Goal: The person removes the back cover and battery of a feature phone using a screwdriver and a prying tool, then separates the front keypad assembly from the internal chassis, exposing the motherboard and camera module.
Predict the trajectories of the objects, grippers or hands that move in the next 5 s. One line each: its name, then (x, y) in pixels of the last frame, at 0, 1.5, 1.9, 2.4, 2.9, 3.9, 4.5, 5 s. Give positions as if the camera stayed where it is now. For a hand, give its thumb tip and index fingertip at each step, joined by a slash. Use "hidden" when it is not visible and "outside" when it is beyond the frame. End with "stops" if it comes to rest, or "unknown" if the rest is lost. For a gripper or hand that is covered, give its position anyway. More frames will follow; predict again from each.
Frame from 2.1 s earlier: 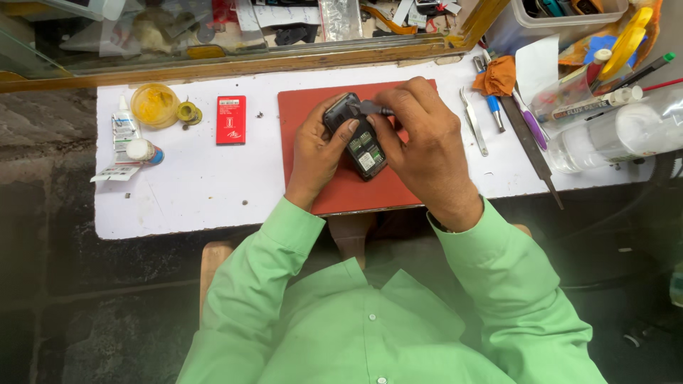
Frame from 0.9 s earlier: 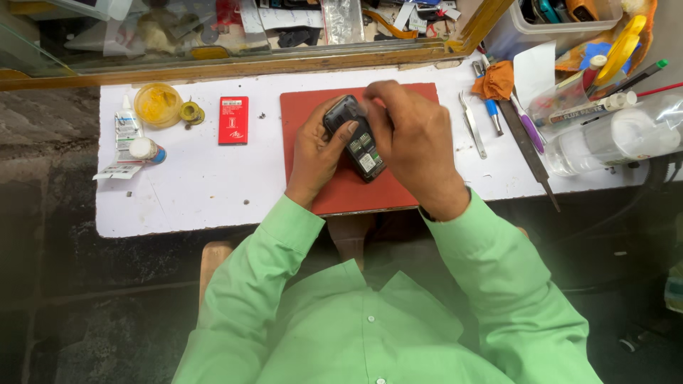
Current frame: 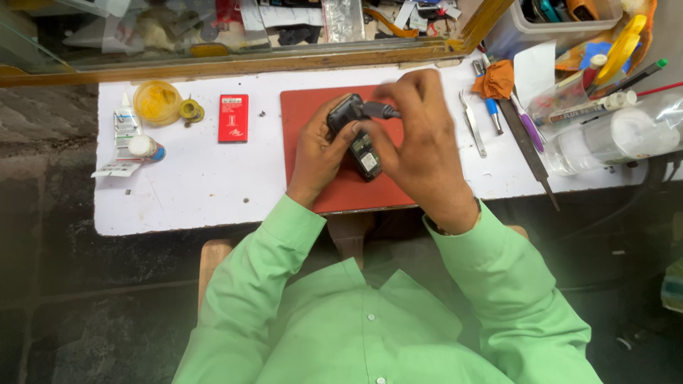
feature phone body (circuit board with screen): (355, 137) (358, 137) (356, 137) (354, 134) (352, 141) (372, 133) (373, 131) (385, 124)
black front cover with keypad: hidden hidden hidden hidden hidden hidden (352, 139) (268, 127)
silver precision screwdriver: (377, 110) (394, 118) (430, 120) (448, 125) (450, 132) stops
left hand: (355, 125)/(350, 95) (338, 112)/(343, 102) (335, 107)/(338, 108) (332, 104)/(333, 104) (317, 105)/(317, 111) (355, 120)/(348, 83) (327, 110)/(340, 85) (240, 85)/(252, 79)
right hand: (366, 122)/(379, 93) (389, 127)/(401, 113) (425, 125)/(436, 120) (445, 130)/(456, 128) (350, 169)/(369, 119) (375, 160)/(379, 121) (390, 152)/(380, 124) (413, 135)/(383, 128)

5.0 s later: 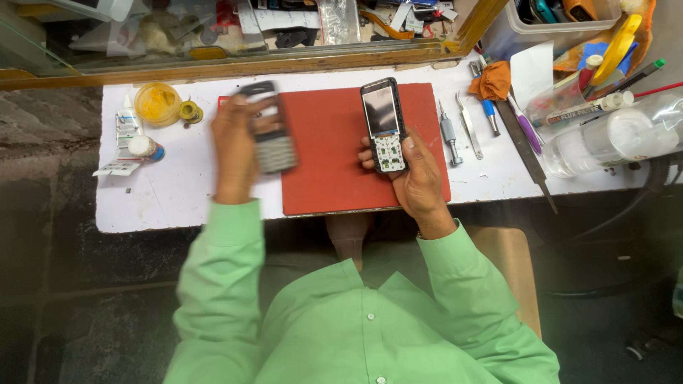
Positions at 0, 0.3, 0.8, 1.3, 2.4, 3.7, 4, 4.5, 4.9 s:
feature phone body (circuit board with screen): (384, 126) (384, 127) (384, 128) (383, 127) (357, 136) (366, 137) (368, 135) (360, 139) (354, 133)
black front cover with keypad: (268, 128) (209, 178) (218, 173) (222, 155) (211, 161) stops
left hand: (241, 88)/(253, 81) (196, 144)/(195, 134) (249, 159)/(203, 138) (253, 139)/(223, 121) (341, 113)/(333, 106) (356, 131)/(341, 102) (357, 137)/(333, 94) (339, 132)/(327, 97) (350, 130)/(327, 88)
right hand: (412, 137)/(383, 130) (411, 136)/(383, 129) (411, 138)/(385, 130) (411, 137)/(384, 130) (389, 159)/(374, 138) (398, 158)/(386, 135) (399, 154)/(388, 132) (388, 160)/(379, 141) (391, 150)/(366, 143)

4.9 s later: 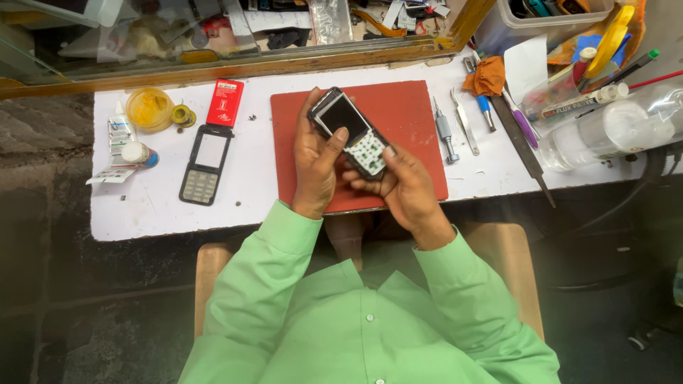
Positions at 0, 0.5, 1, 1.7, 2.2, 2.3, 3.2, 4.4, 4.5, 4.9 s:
feature phone body (circuit board with screen): (350, 132) (353, 143) (358, 140) (364, 143) (366, 143) (366, 143) (365, 141) (363, 146) stops
curved metal tweezers: (464, 122) (464, 122) (473, 102) (414, 134) (406, 138) (410, 138) (384, 126) (421, 121) (418, 112) (408, 129)
left hand: (345, 130)/(322, 88) (357, 134)/(343, 93) (373, 143)/(350, 94) (386, 157)/(359, 99) (389, 155)/(361, 100) (388, 155)/(361, 99) (385, 148)/(360, 107) (342, 127)/(364, 101) stops
right hand: (387, 149)/(362, 142) (468, 123)/(479, 111) (474, 108)/(480, 106) (415, 138)/(411, 121) (404, 147)/(401, 126) (404, 144)/(398, 123) (390, 147)/(384, 121) (422, 131)/(425, 111) (419, 127)/(421, 105) (410, 139)/(411, 123)

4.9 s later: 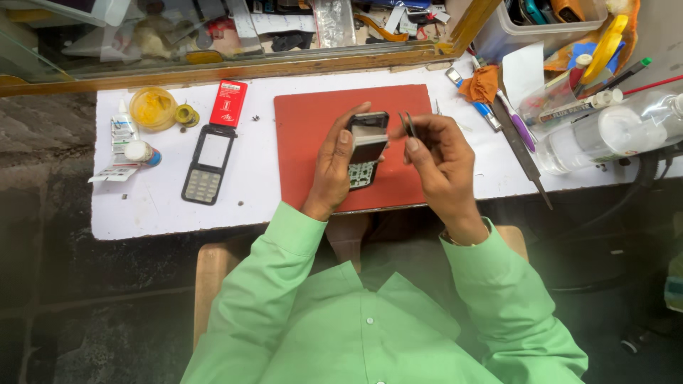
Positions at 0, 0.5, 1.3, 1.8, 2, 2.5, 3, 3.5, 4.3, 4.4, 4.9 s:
curved metal tweezers: (411, 130) (412, 135) (394, 117) (396, 109) (401, 110) (412, 137) (394, 125) (410, 138) (408, 151) (408, 153) (413, 155)
left hand: (344, 132)/(366, 106) (369, 135)/(361, 104) (378, 141)/(368, 114) (384, 148)/(374, 118) (384, 149)/(376, 121) (372, 138)/(363, 116) (374, 140)/(364, 116) (381, 148)/(372, 123) (376, 150)/(367, 114) (375, 151)/(366, 115) (357, 139)/(361, 116)
right hand: (410, 142)/(411, 126) (410, 141)/(408, 131) (404, 137)/(393, 124) (418, 108)/(406, 103) (423, 111)/(410, 102) (406, 141)/(403, 127) (405, 139)/(397, 129) (409, 146)/(401, 133) (408, 159)/(401, 144) (408, 161)/(402, 147) (414, 163)/(406, 149)

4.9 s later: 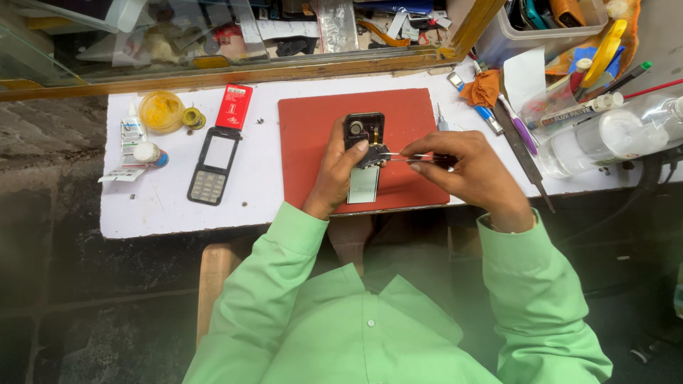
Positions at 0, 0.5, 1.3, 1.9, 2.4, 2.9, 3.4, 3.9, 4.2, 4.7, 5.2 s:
feature phone body (circuit board with screen): (366, 155) (368, 158) (370, 163) (369, 160) (373, 165) (370, 166) (370, 162) (361, 152) (354, 149) (357, 144) (362, 148)
curved metal tweezers: (415, 158) (400, 137) (395, 140) (380, 131) (398, 142) (385, 154) (419, 143) (482, 130) (489, 152) (482, 132) (481, 136)
left hand: (360, 142)/(365, 120) (363, 148)/(366, 120) (366, 154)/(374, 127) (364, 148)/(370, 123) (368, 155)/(375, 130) (357, 156)/(374, 130) (365, 147)/(369, 126) (353, 138)/(356, 117) (344, 132)/(347, 111) (346, 126)/(350, 107) (348, 109)/(364, 97)
right hand: (417, 166)/(408, 152) (394, 142)/(388, 127) (391, 147)/(381, 136) (393, 143)/(383, 132) (397, 146)/(387, 138) (398, 162)/(385, 152) (419, 149)/(410, 138) (470, 132)/(472, 109) (488, 158)/(493, 144) (474, 134)/(482, 122) (379, 140)/(378, 127)

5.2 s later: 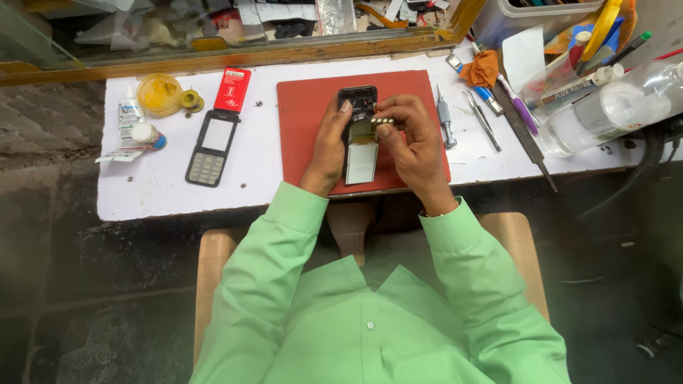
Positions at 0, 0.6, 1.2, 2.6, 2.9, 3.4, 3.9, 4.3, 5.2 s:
feature phone body (circuit board with screen): (362, 135) (415, 130) (407, 130) (406, 133) (404, 133) (392, 125) (390, 123) (383, 125) (342, 115)
black rear phone housing: (357, 110) (355, 128) (215, 120) (220, 99) (216, 99) (211, 116) stops
round tub of yellow flux: (160, 94) (160, 94) (160, 94) (154, 91) (149, 86) stops
left hand: (347, 96)/(363, 86) (343, 87)/(364, 82) (232, 87)/(212, 77) (244, 87)/(196, 54) (236, 78)/(194, 61) (374, 182)/(372, 116) (378, 139)/(373, 121) (377, 120)/(367, 110) (333, 93)/(355, 89)
right hand: (379, 126)/(378, 114) (451, 87)/(429, 89) (432, 87)/(418, 90) (427, 88)/(416, 90) (425, 89)/(414, 89) (413, 77)/(403, 78) (410, 83)/(393, 83) (418, 85)/(385, 75) (396, 113)/(380, 67)

